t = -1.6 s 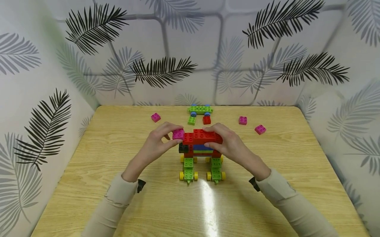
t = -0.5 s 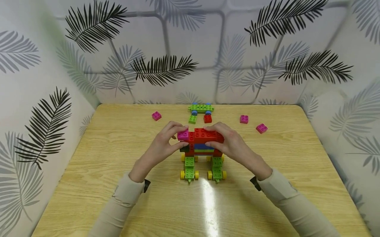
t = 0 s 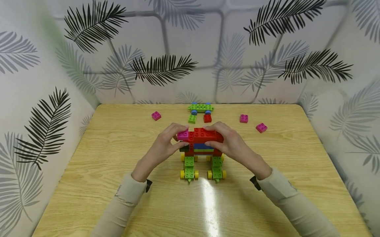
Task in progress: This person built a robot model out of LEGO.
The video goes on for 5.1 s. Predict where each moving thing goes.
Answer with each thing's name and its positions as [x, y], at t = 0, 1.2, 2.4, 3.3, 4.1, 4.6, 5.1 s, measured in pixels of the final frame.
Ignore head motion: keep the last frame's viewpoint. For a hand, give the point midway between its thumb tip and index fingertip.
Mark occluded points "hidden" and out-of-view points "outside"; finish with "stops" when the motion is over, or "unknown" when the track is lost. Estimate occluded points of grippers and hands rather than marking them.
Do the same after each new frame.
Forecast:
pink square brick: [156, 116] [156, 116] [156, 116] [158, 121] [170, 122] [175, 130] [177, 131]
left hand: [189, 136] [189, 135] [160, 113] [165, 119] [176, 121] [181, 130] [183, 131]

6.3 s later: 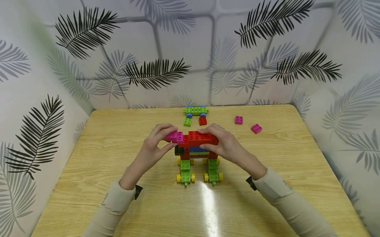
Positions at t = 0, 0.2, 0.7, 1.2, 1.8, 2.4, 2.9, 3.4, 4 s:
pink square brick: [171, 136] [171, 136] [171, 136] [170, 136] [172, 136] [171, 135] [171, 134] [166, 130] [166, 130]
left hand: [179, 136] [179, 136] [178, 136] [178, 136] [179, 135] [181, 136] [181, 133] [182, 135] [193, 133]
right hand: [200, 139] [200, 139] [200, 139] [199, 139] [199, 138] [200, 139] [200, 138] [200, 137] [218, 122]

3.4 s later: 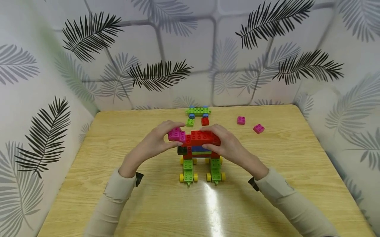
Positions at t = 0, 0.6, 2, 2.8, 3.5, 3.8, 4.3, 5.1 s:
pink square brick: [259, 129] [259, 129] [253, 130] [229, 127] [221, 133] [222, 134] stops
left hand: [185, 135] [195, 132] [205, 136] stops
right hand: [202, 137] [220, 122] [248, 129] [226, 128] [218, 134] [219, 135] [219, 135] [216, 138]

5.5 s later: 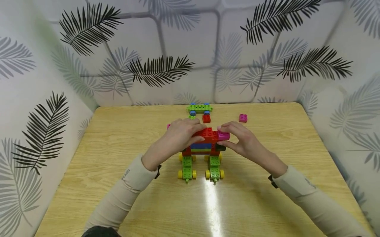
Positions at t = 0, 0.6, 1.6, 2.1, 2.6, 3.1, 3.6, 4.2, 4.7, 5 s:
pink square brick: [243, 118] [243, 118] [243, 119] [241, 121] [233, 118] [231, 127] [230, 130] stops
right hand: [217, 137] [233, 114] [238, 119] [236, 121] [228, 118] [228, 127] [226, 130] [226, 132] stops

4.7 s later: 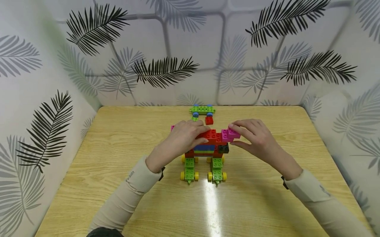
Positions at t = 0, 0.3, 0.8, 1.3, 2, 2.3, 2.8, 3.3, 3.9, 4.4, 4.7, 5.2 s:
left hand: [209, 135] [209, 135] [209, 135] [209, 135] [209, 135] [209, 135] [209, 135] [209, 135] [209, 135] [208, 136] [204, 137] [196, 137]

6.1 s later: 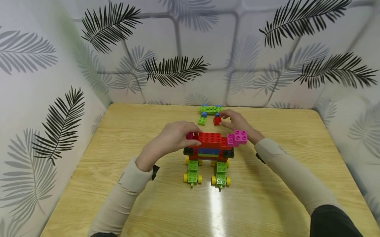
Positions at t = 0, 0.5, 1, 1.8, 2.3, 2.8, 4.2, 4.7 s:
small red brick: [217, 121] [217, 121] [219, 123] [223, 119] [225, 114] [209, 131] [208, 135] [207, 135]
right hand: [218, 119] [216, 120] [217, 123] [221, 120] [223, 116] [209, 132] [208, 138] [208, 138]

